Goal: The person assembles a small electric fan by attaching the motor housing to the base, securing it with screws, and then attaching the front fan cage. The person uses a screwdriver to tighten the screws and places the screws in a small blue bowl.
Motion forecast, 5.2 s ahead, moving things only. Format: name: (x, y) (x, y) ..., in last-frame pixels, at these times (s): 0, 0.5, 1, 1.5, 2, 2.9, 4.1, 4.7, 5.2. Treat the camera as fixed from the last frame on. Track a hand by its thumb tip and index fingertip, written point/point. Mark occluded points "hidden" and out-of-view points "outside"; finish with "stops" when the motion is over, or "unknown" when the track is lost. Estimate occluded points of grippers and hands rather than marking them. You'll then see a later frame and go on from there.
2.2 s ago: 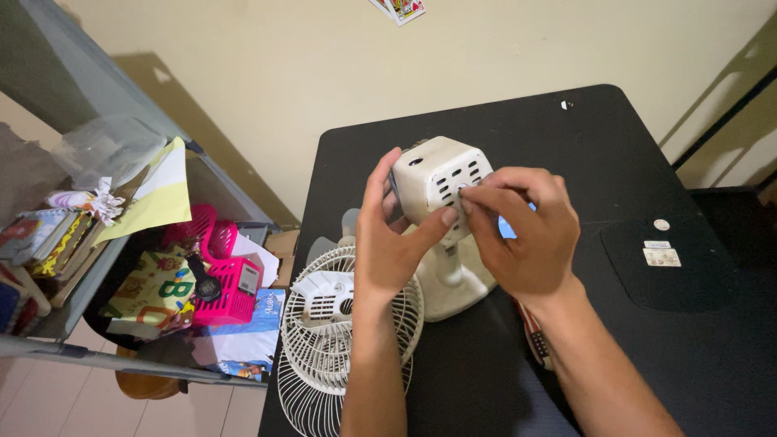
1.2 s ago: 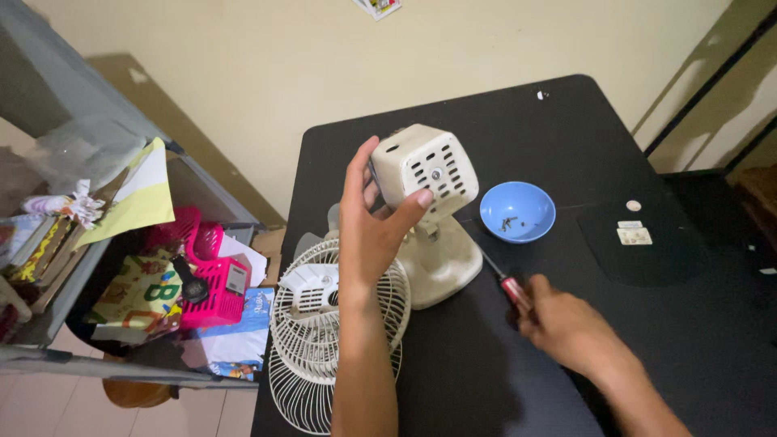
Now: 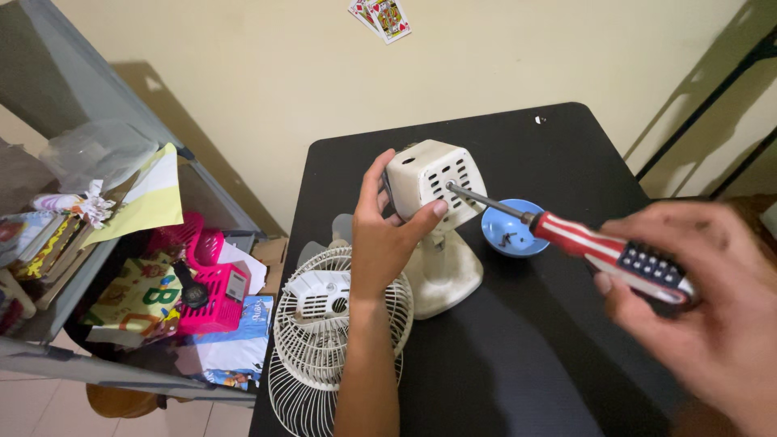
white vented motor housing: (435, 185) (433, 184) (432, 182) (436, 183) (436, 185) (443, 186) (460, 186) stops
screwdriver with American flag handle: (577, 243) (569, 221) (581, 208) (573, 230) (582, 224) (610, 223) (610, 257) stops
small metal screw: (449, 186) (449, 187) (447, 185) (451, 185) (450, 189) (453, 188) (451, 204) (451, 198) (450, 198)
left hand: (442, 204)/(393, 150) (441, 204)/(391, 152) (439, 204)/(389, 151) (443, 203)/(392, 150) (454, 211)/(395, 151) (451, 237)/(421, 158) (466, 244)/(434, 160) (463, 242)/(427, 157) (464, 243)/(429, 155)
right hand: (600, 284)/(621, 230) (607, 246)/(651, 196) (633, 240)/(675, 186) (611, 265)/(651, 206) (630, 246)/(666, 206) (639, 256)/(682, 209) (696, 277)/(644, 293) (680, 263)/(631, 294) (700, 275)/(646, 279)

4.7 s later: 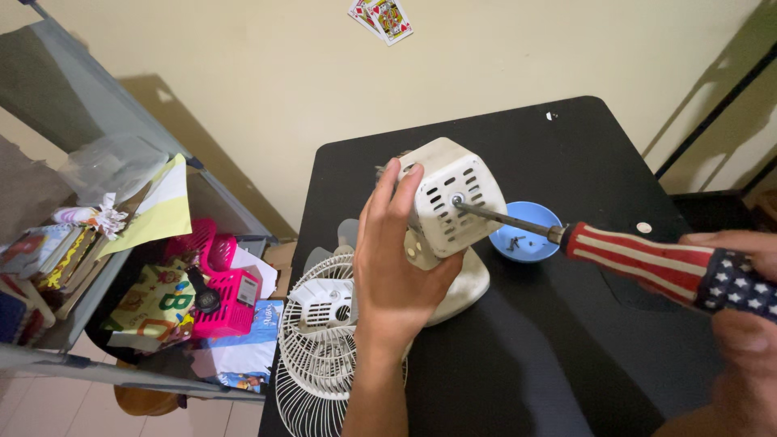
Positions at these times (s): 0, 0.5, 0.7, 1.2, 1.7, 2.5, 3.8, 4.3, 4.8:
white vented motor housing: (452, 195) (452, 197) (452, 198) (451, 199) (442, 198) (434, 196) stops
screwdriver with American flag handle: (628, 259) (626, 254) (623, 253) (614, 257) (601, 253) (586, 252) (561, 265) (554, 276) (567, 250)
small metal screw: (458, 200) (457, 199) (456, 200) (459, 204) (455, 201) (449, 199) (444, 198) stops
left hand: (461, 252)/(416, 168) (462, 254)/(418, 167) (462, 253)/(419, 168) (460, 258)/(429, 172) (453, 250)/(426, 172) (449, 242)/(420, 168) (446, 242)/(417, 167) stops
right hand: (705, 265)/(652, 298) (729, 277)/(669, 282) (716, 279)/(658, 283) (683, 270)/(637, 288) (639, 283)/(678, 237) (614, 296)/(668, 238) (580, 323)/(611, 256) (569, 334)/(623, 261) (602, 300)/(654, 239)

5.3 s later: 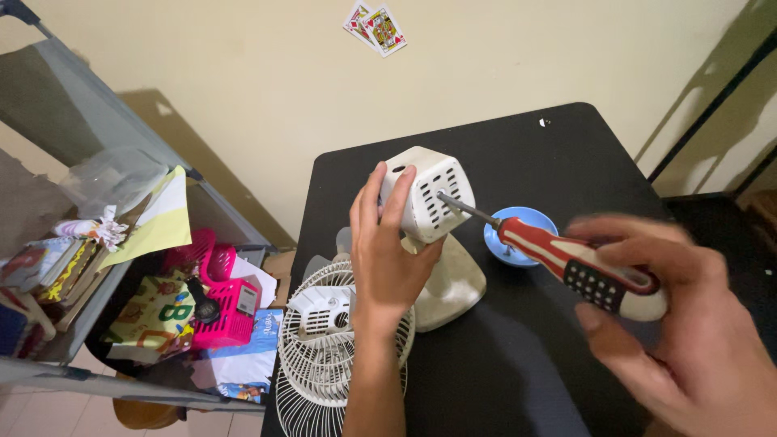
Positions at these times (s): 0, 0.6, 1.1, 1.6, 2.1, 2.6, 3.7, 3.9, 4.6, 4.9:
white vented motor housing: (429, 192) (424, 191) (430, 193) (427, 196) (427, 198) (430, 194) (443, 196) (442, 196) (470, 202) (512, 222)
screwdriver with American flag handle: (556, 252) (565, 234) (577, 228) (571, 240) (538, 287) (543, 275) (604, 300) (612, 303) (498, 337) (501, 338)
small metal screw: (439, 194) (435, 192) (450, 194) (434, 199) (434, 203) (444, 199) (456, 204) (446, 206) hidden hidden
left hand: (442, 237)/(411, 167) (444, 234)/(401, 166) (449, 234)/(389, 165) (440, 247)/(391, 170) (434, 249)/(392, 171) (435, 250)/(399, 169) (451, 256)/(407, 172) (455, 253)/(395, 169) (480, 263)/(439, 180) (505, 280)/(513, 203)
right hand: (575, 304)/(629, 238) (591, 271)/(643, 216) (612, 251)/(653, 219) (590, 268)/(635, 225) (557, 338)/(568, 284) (561, 324)/(582, 293) unknown

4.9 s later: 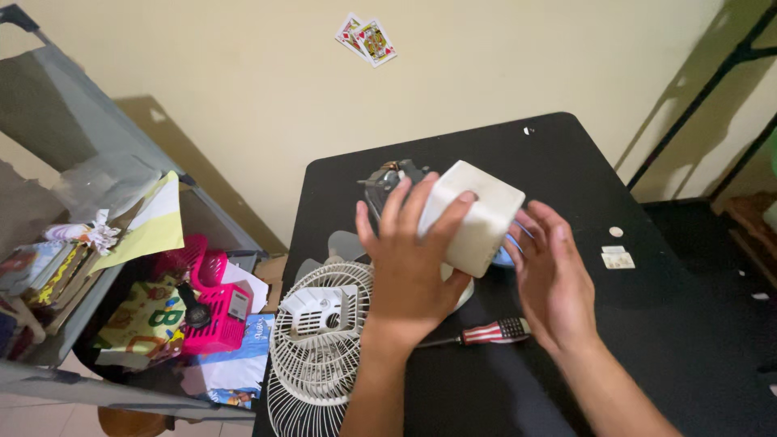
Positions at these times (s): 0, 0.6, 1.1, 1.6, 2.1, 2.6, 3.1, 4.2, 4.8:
white vented motor housing: (472, 218) (525, 231) (510, 229) (456, 193) (416, 191) (412, 197) (424, 200) (402, 203) (398, 200)
left hand: (469, 272)/(469, 200) (513, 253)/(552, 229) (490, 293)/(463, 222) (370, 195)/(363, 177) (365, 200)/(367, 182) (361, 205)/(365, 186) (372, 212)/(369, 191) (346, 201)/(360, 175) (343, 192)/(367, 171)
right hand: (562, 229)/(527, 212) (556, 249)/(530, 231) (522, 273)/(513, 227) (467, 234)/(488, 183) (421, 231)/(445, 176) (416, 239)/(444, 189) (441, 246)/(455, 192) (427, 231)/(416, 175) (429, 219)/(411, 179)

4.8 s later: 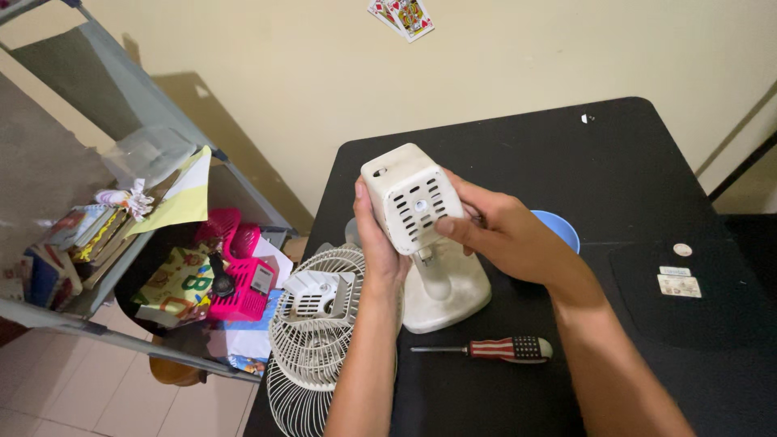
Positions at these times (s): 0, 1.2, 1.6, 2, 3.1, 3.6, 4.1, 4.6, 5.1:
small metal screw: hidden hidden hidden hidden hidden (495, 179) (422, 199) (430, 199) (430, 200)
right hand: (439, 225)/(426, 177) (438, 224)/(427, 169) (434, 223)/(427, 167) (431, 224)/(426, 170) (503, 180)/(500, 168) (490, 188)/(481, 176) (421, 215)/(420, 204) (430, 211)/(432, 206) (425, 213)/(423, 208)

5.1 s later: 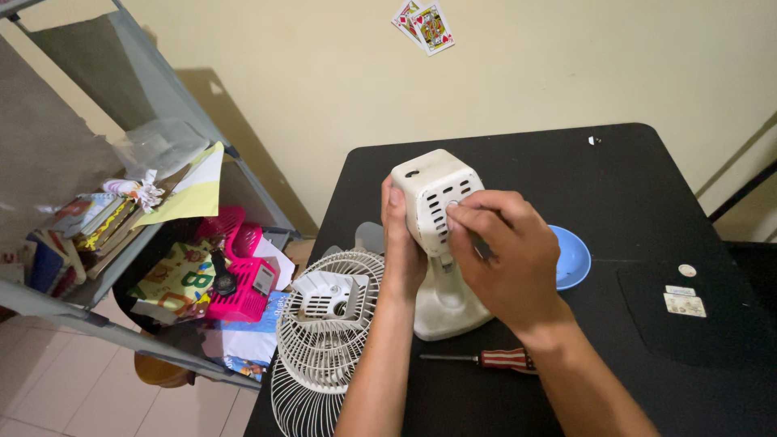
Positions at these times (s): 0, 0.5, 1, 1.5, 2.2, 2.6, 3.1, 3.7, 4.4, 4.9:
screwdriver with American flag handle: (494, 359) (494, 359) (504, 352) (591, 300) (571, 299) (567, 296) (558, 289) (533, 281) (548, 276) (553, 285)
right hand: (453, 217)/(453, 211) (501, 278)/(495, 260) (535, 376)/(526, 339) (615, 342)/(649, 299) (584, 344)/(631, 296) (573, 333)/(618, 301) (577, 345)/(608, 289) (551, 344)/(553, 296) (570, 321)/(624, 253) (576, 335)/(611, 269)

